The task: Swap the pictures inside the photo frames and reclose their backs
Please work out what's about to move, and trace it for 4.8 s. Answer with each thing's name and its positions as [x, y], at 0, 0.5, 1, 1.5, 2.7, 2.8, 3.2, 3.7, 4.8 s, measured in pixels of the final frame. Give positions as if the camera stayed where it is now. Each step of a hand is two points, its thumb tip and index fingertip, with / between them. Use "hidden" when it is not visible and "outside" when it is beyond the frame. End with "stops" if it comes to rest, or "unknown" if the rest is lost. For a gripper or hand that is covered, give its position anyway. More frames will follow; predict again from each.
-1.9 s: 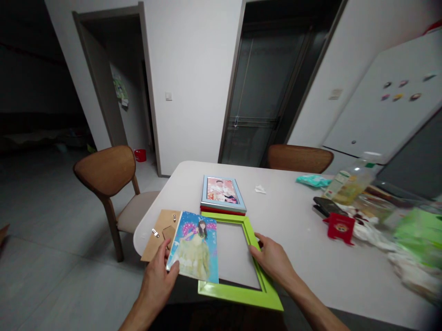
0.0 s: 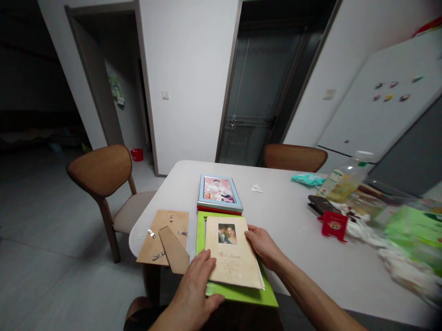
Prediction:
brown backing board with stand: [166, 237] [166, 237] [166, 237] [165, 238] [224, 248] stops
left hand: [215, 298]/[216, 262] [214, 297]/[221, 268] [187, 285]/[193, 253] [153, 261]/[156, 242] [218, 299]/[216, 266] stops
right hand: [243, 236]/[231, 225] [239, 231]/[237, 229] [229, 234]/[228, 225] [169, 263]/[170, 240] [244, 258]/[237, 247] [246, 250]/[239, 245] [247, 250]/[241, 252] [231, 281]/[220, 280] [214, 247]/[206, 244]

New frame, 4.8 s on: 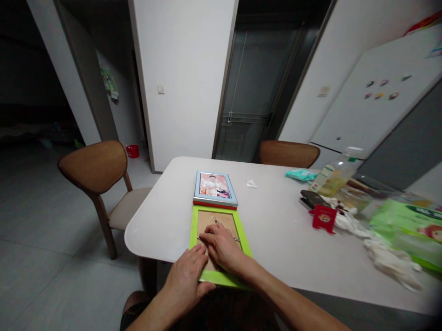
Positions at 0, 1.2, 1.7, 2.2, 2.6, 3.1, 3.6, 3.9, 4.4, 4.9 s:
lime green photo frame: [220, 244] [220, 244] [223, 247] [237, 237] [264, 223] [281, 232] stops
photo of girl in yellow dress with beige card: hidden hidden hidden hidden [267, 221] [281, 231] stops
brown backing board with stand: [218, 239] [218, 243] [222, 245] [238, 234] hidden hidden hidden hidden hidden hidden
light blue photo frame: [215, 187] [215, 187] [215, 187] [215, 187] [215, 187] [215, 187] [215, 186] [213, 188] [215, 209] [213, 255]
pink portrait photo with beige card: [214, 186] [214, 186] [214, 186] [214, 186] [214, 186] [214, 186] [215, 185] [213, 188] [217, 211] hidden
left hand: [210, 288]/[210, 260] [209, 288]/[207, 254] [217, 292]/[219, 272] [230, 279]/[226, 271] [264, 245]/[249, 211] [267, 257]/[267, 239] [220, 222]/[213, 209] [209, 211]/[206, 211] [208, 228]/[206, 213] [225, 295]/[239, 280]
right hand: [208, 241]/[201, 238] [213, 210]/[216, 213] [224, 218]/[220, 220] [242, 233]/[233, 233] [281, 226]/[283, 216] [300, 224]/[296, 218] [232, 206]/[231, 196] [216, 208]/[214, 202] [230, 205]/[227, 194] [241, 232]/[228, 227]

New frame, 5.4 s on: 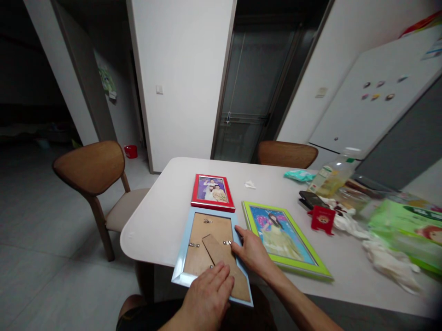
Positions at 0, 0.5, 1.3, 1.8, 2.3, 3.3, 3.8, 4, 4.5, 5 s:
light blue photo frame: [213, 253] [214, 250] [215, 247] [215, 248] [216, 247] [216, 250] [224, 249] [222, 251] [225, 249] [219, 249]
brown backing board with stand: [212, 246] [213, 248] [214, 243] [213, 245] [214, 245] [162, 236] [160, 235] [156, 236] stops
pink portrait photo with beige card: hidden hidden hidden hidden hidden [215, 244] [221, 245] [218, 245] [211, 240] [185, 225]
left hand: [229, 298]/[234, 278] [203, 297]/[199, 277] [206, 293]/[205, 267] [207, 294]/[203, 271] [206, 292]/[204, 269] [149, 236]/[148, 227] [165, 241]/[167, 227] [221, 290]/[218, 252] [227, 277]/[220, 239] [171, 225]/[176, 214]
right hand: [235, 241]/[234, 227] [232, 238]/[225, 235] [194, 240]/[193, 243] [218, 269]/[209, 264] [215, 256]/[212, 244] [236, 241]/[236, 226] [242, 236]/[244, 215] [242, 235]/[246, 216] [234, 234]/[242, 213] [241, 239]/[242, 220]

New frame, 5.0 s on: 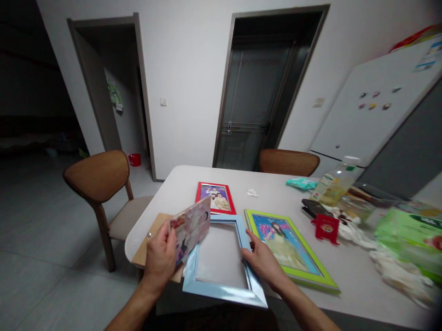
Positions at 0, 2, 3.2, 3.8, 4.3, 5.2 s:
pink portrait photo with beige card: [189, 232] [218, 237] [225, 260] [223, 252] stops
left hand: [176, 232]/[180, 221] [202, 242]/[203, 229] [221, 263]/[224, 258] [212, 295]/[209, 262] [214, 317]/[210, 274] [211, 313]/[209, 285]
right hand: [244, 247]/[244, 228] [227, 241]/[224, 234] [239, 235]/[233, 230] [234, 233]/[230, 222] [230, 232]/[227, 220] [223, 236]/[227, 231]

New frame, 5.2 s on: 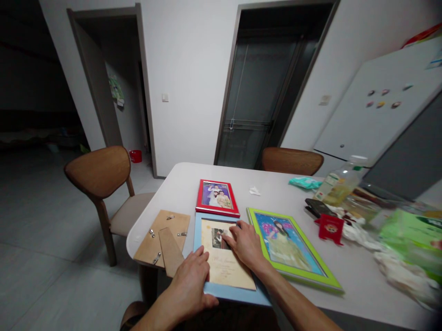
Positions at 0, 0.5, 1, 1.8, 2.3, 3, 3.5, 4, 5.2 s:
brown backing board with stand: [164, 239] [164, 239] [164, 239] [187, 242] [221, 248] stops
left hand: [213, 310]/[211, 283] [210, 308]/[208, 281] [169, 284]/[173, 256] [176, 269]/[177, 252] [214, 281]/[215, 264] [217, 304]/[212, 276] [219, 300]/[213, 266] [217, 301]/[212, 274] [216, 302]/[212, 267]
right hand: [225, 233]/[229, 228] [239, 278]/[231, 243] [203, 258]/[202, 242] [199, 275]/[190, 245] [238, 282]/[229, 257] [241, 246]/[236, 246] [238, 243]/[235, 248] [222, 230]/[218, 229] [203, 241]/[201, 243]

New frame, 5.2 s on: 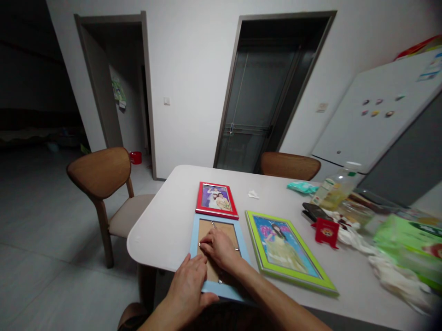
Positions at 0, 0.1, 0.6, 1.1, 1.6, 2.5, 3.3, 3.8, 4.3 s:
light blue photo frame: [220, 255] [220, 256] [221, 255] [217, 254] [215, 254] [238, 226] [293, 244] stops
red photo frame with purple picture: [217, 200] [217, 200] [217, 200] [217, 200] [217, 200] [217, 200] [217, 200] [218, 200] [204, 210]
left hand: [215, 302]/[211, 268] [215, 302]/[212, 269] [213, 303]/[212, 272] [209, 303]/[206, 279] [207, 303]/[203, 280] [229, 259]/[228, 255] [263, 260]/[262, 240] [216, 214]/[219, 212] [203, 217]/[198, 210]
right hand: [203, 243]/[201, 245] [201, 246]/[199, 248] [206, 251]/[203, 254] [217, 277]/[210, 281] [212, 276]/[207, 280] [245, 247]/[238, 240] [313, 246]/[306, 236] [249, 235]/[243, 224] [219, 215]/[213, 212]

